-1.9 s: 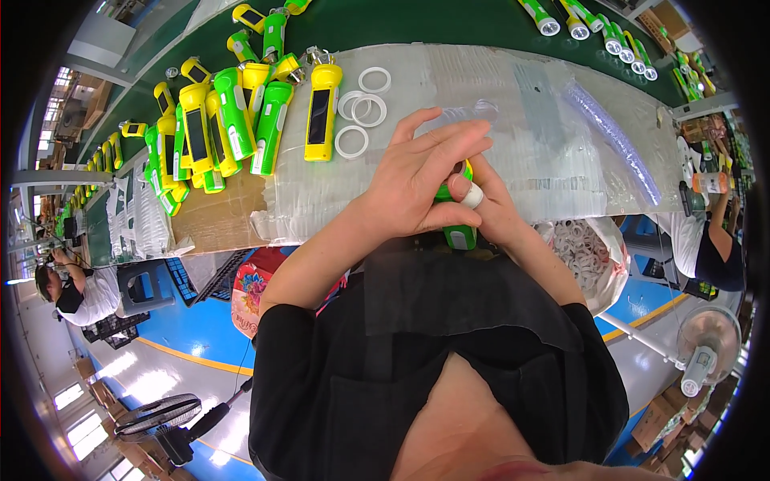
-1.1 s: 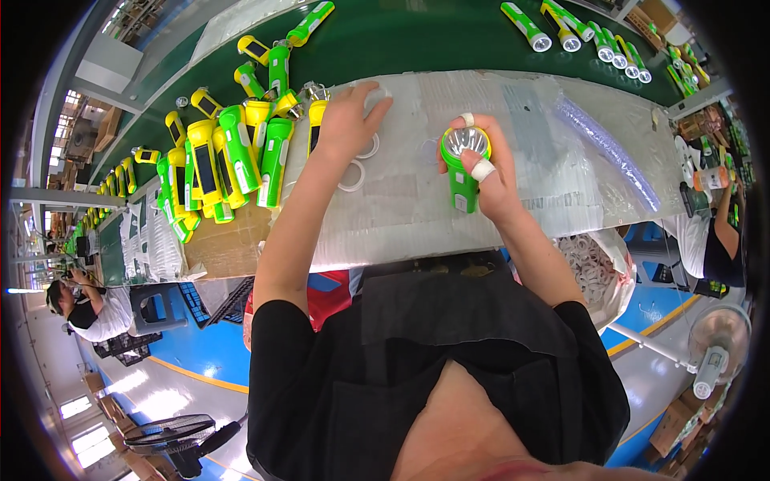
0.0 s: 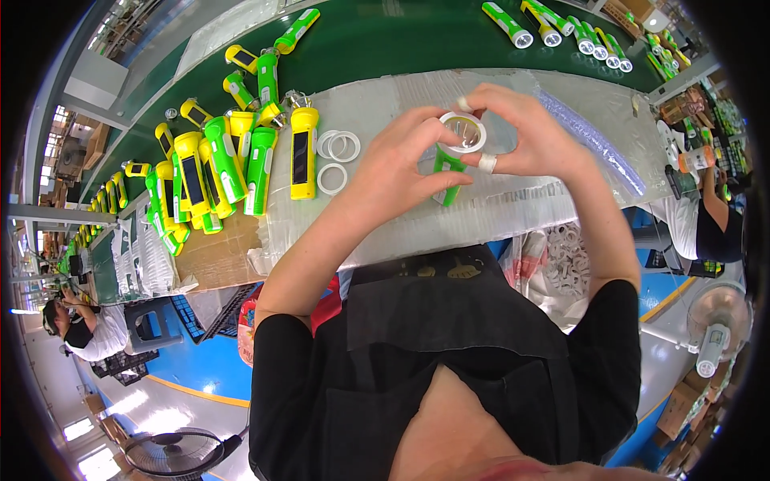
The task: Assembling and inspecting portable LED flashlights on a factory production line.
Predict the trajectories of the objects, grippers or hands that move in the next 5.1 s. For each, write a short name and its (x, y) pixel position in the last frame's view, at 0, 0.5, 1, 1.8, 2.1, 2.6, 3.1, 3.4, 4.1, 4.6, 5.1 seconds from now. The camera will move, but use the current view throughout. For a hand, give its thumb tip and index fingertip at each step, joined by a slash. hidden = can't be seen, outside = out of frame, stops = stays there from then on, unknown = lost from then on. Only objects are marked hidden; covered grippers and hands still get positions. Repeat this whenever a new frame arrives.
green and yellow flashlight: (450, 171) (458, 178) (443, 171) (442, 198) (497, 211) (561, 238) (479, 201) (452, 142) (496, 14) (501, 24) (501, 24)
green and yellow flashlight: (297, 30) (297, 30) (297, 30) (297, 30) (297, 30) (297, 30) (297, 30) (297, 30) (328, 12) (416, 83) (402, 225)
white plastic ring: (461, 132) (481, 126) (452, 132) (430, 173) (482, 168) (570, 209) (466, 174) (441, 122) (501, 32) (510, 33) (510, 33)
left hand: (463, 176)/(454, 138) (483, 161)/(471, 129) (457, 164)/(441, 131) (467, 186)/(457, 132) (467, 201)/(460, 128) (487, 214)/(491, 152) (499, 199)/(490, 154) (481, 145)/(460, 103) (334, 32)/(316, 22) (402, 91)/(403, 94) (389, 192)/(411, 187)
right hand: (471, 149)/(458, 97) (468, 141)/(499, 117) (450, 160)/(462, 114) (424, 213)/(430, 174) (481, 229)/(492, 207) (531, 239)/(553, 230) (461, 211)/(477, 178) (443, 179)/(444, 144) (509, 15)/outside (423, 124)/(410, 70) (388, 209)/(379, 181)

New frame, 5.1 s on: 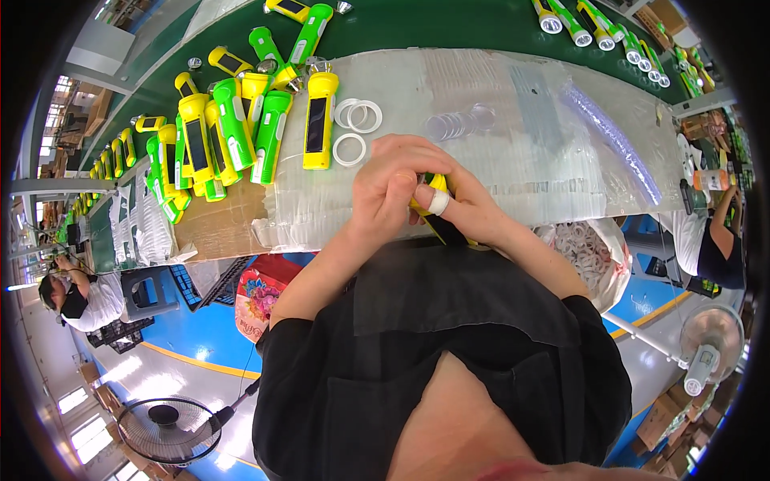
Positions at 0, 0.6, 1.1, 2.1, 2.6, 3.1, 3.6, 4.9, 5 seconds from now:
green and yellow flashlight: (439, 210) (491, 197) (464, 205) (445, 210) (445, 200) (442, 202) (442, 205) (455, 147) (455, 147)
white plastic ring: (349, 149) (349, 149) (349, 149) (349, 149) (349, 149) (349, 149) (349, 149) (427, 108) (431, 107)
clear round lens: hidden (434, 125) (456, 166) (449, 175) (445, 180) (442, 184) (443, 191) (455, 122) (456, 121)
left hand: (419, 170)/(440, 167) (436, 144)/(426, 108) (439, 179)/(459, 148) (431, 179)/(459, 157) (431, 185)/(449, 134) (423, 175)/(441, 131) (431, 187)/(442, 137) (420, 146)/(410, 128) (429, 143)/(419, 125)
right hand: (413, 188)/(403, 156) (496, 150)/(472, 138) (449, 178)/(432, 162) (446, 189)/(420, 171) (448, 197)/(426, 155) (458, 206)/(421, 159) (456, 211)/(425, 159) (443, 130)/(441, 100) (442, 130)/(441, 100)

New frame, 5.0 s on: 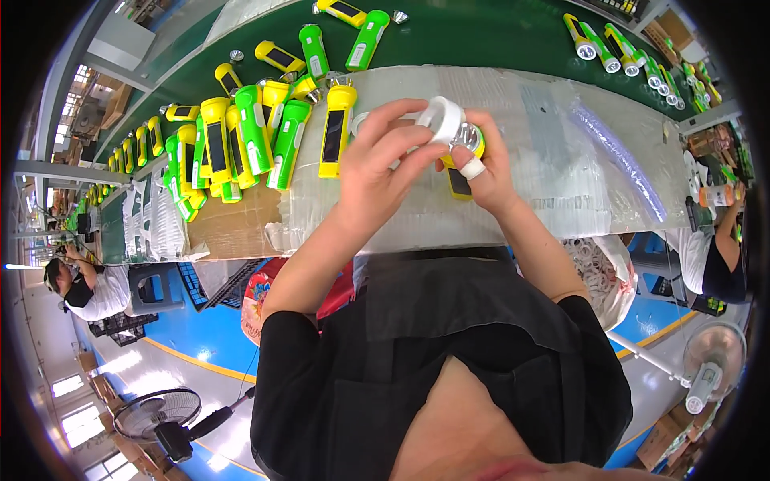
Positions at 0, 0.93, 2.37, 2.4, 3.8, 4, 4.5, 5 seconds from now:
green and yellow flashlight: (462, 161) (463, 169) (510, 165) (509, 176) (446, 114) (430, 137) (428, 156) (411, 168)
white plastic ring: (586, 52) (586, 52) (557, 142) (557, 151) (473, 118) (453, 141) (537, 137) (527, 139)
white plastic ring: (440, 123) (462, 134) (557, 142) (557, 152) (474, 124) (459, 142) (540, 137) (539, 137)
clear round lens: (464, 137) (461, 133) hidden hidden (453, 101) (434, 123) (430, 144) (414, 157)
left hand: (438, 157)/(429, 140) (458, 169)/(459, 139) (491, 226)/(508, 138) (494, 234)/(514, 163) (460, 142)/(424, 77) (449, 152)/(423, 95) (445, 168)/(416, 125) (432, 179)/(399, 140)
right hand: (451, 146)/(450, 117) (463, 157)/(462, 106) (546, 155)/(543, 117) (551, 159)/(543, 122) (454, 127)/(465, 89) (438, 157)/(444, 110) (529, 126)/(549, 105) (406, 124)/(399, 89)

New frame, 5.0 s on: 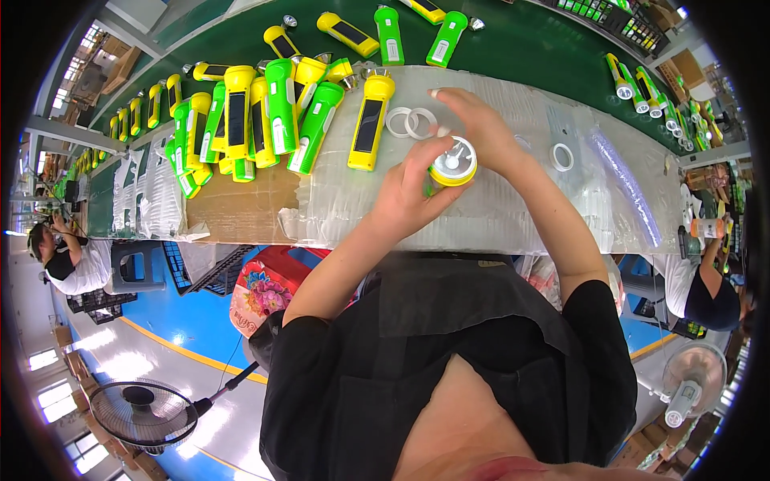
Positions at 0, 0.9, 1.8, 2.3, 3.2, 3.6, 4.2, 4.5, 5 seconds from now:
white plastic ring: (421, 124) (421, 124) (405, 93) (419, 105) (437, 125) (430, 124) (425, 129) (440, 133) (459, 141)
clear round lens: (454, 159) (459, 142) (470, 143) (463, 148) hidden hidden (480, 138) (482, 137) (479, 152)
left hand: (465, 183)/(446, 141) (436, 178)/(425, 125) (402, 110)/(398, 67) (427, 140)/(416, 116) (450, 157)/(451, 133) (447, 158)/(452, 132) (428, 173)/(424, 134) (436, 174)/(434, 135) (468, 170)/(461, 133)
right hand: (440, 126)/(438, 91) (436, 183)/(449, 132) (435, 175)/(448, 126) (426, 175)/(442, 124) (423, 176)/(435, 122) (427, 171)/(436, 121) (433, 160)/(431, 116) (451, 153)/(455, 110) (479, 158)/(474, 130)

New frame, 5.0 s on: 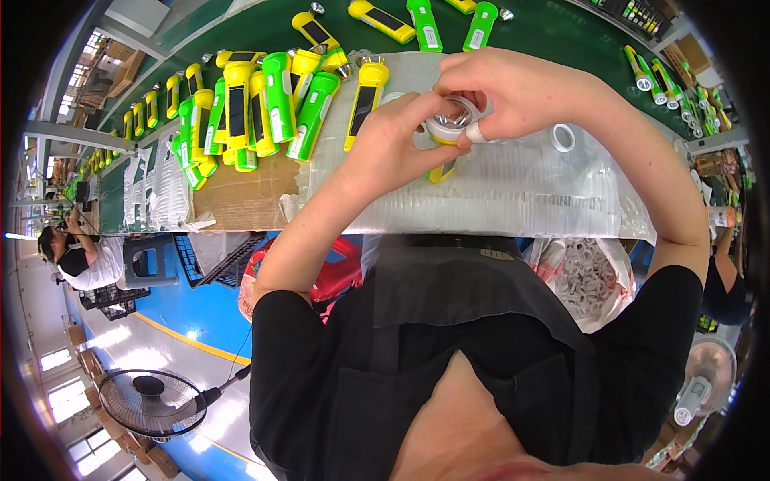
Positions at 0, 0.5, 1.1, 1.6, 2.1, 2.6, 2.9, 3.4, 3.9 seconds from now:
green and yellow flashlight: (444, 147) (447, 152) (451, 151) (448, 153) (450, 156) (451, 153) (484, 152) (551, 35) (620, 52)
green and yellow flashlight: (480, 28) (480, 28) (480, 28) (480, 28) (480, 28) (480, 28) (480, 28) (510, 24) (535, 59)
white plastic ring: (450, 119) (459, 113) (465, 108) (465, 110) (466, 112) (475, 106) (526, 119) (592, 47) (632, 69)
clear round lens: (450, 118) hidden hidden hidden hidden hidden hidden hidden (633, 71)
left hand: (463, 149)/(454, 112) (475, 136)/(467, 101) (477, 135)/(471, 102) (481, 135)/(472, 103) (485, 131)/(475, 99) (485, 130)/(474, 95) (470, 199)/(475, 113) (522, 64)/(510, 23) (524, 102)/(538, 78)
right hand: (473, 136)/(466, 108) (462, 106)/(492, 80) (467, 126)/(484, 92) (470, 113)/(492, 90) (476, 112)/(498, 87) (472, 112)/(483, 88) (521, 137)/(512, 102) (585, 36)/(588, 38) (533, 41)/(522, 51)

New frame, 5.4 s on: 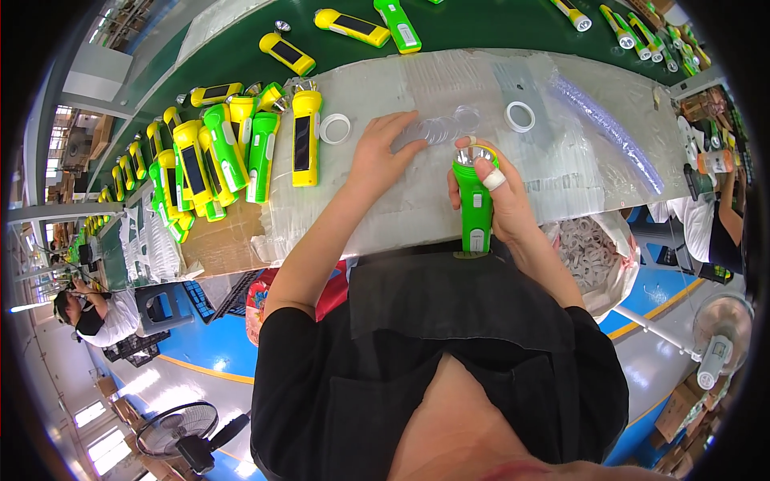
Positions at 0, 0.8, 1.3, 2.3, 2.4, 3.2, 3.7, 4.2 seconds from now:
green and yellow flashlight: (475, 200) (409, 202) (416, 158) (439, 178) (440, 181) (445, 194) (460, 199) (505, 4)
white plastic ring: (334, 129) (334, 129) (349, 98) (455, 125) (456, 131) (467, 134) (517, 150) (553, 17)
clear round lens: (426, 130) (418, 160) (418, 132) (456, 123) (457, 127) (495, 135) (527, 143) hidden
left hand: (423, 146)/(415, 113) (404, 170)/(420, 130) (366, 126)/(350, 95) (461, 162)/(453, 119) (466, 162)/(456, 123) (481, 148)/(472, 118) (469, 221)/(471, 120) (470, 49)/(457, 10)
right hand: (481, 154)/(458, 143) (416, 166)/(402, 144) (410, 142)/(400, 117) (473, 147)/(469, 109) (478, 149)/(473, 115) (470, 147)/(485, 110) (502, 172)/(509, 123) (548, 6)/(547, 6)

